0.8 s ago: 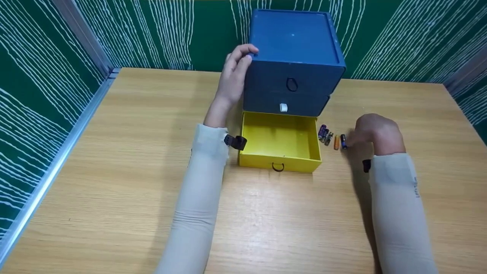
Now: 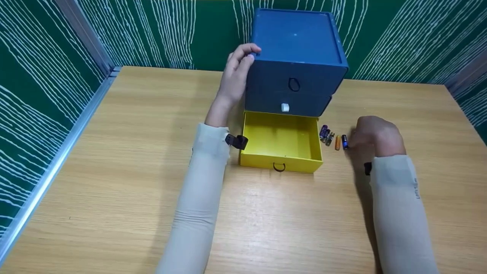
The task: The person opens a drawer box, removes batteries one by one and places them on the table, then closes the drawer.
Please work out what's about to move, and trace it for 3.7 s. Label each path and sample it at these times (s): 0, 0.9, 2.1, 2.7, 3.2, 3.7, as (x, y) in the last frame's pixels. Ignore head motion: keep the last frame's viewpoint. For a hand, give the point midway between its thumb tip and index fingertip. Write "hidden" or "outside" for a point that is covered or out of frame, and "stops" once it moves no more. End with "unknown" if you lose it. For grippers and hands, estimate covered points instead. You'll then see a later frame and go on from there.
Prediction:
right hand: (362, 142) (321, 131) (289, 180) (292, 180) (286, 167) unknown

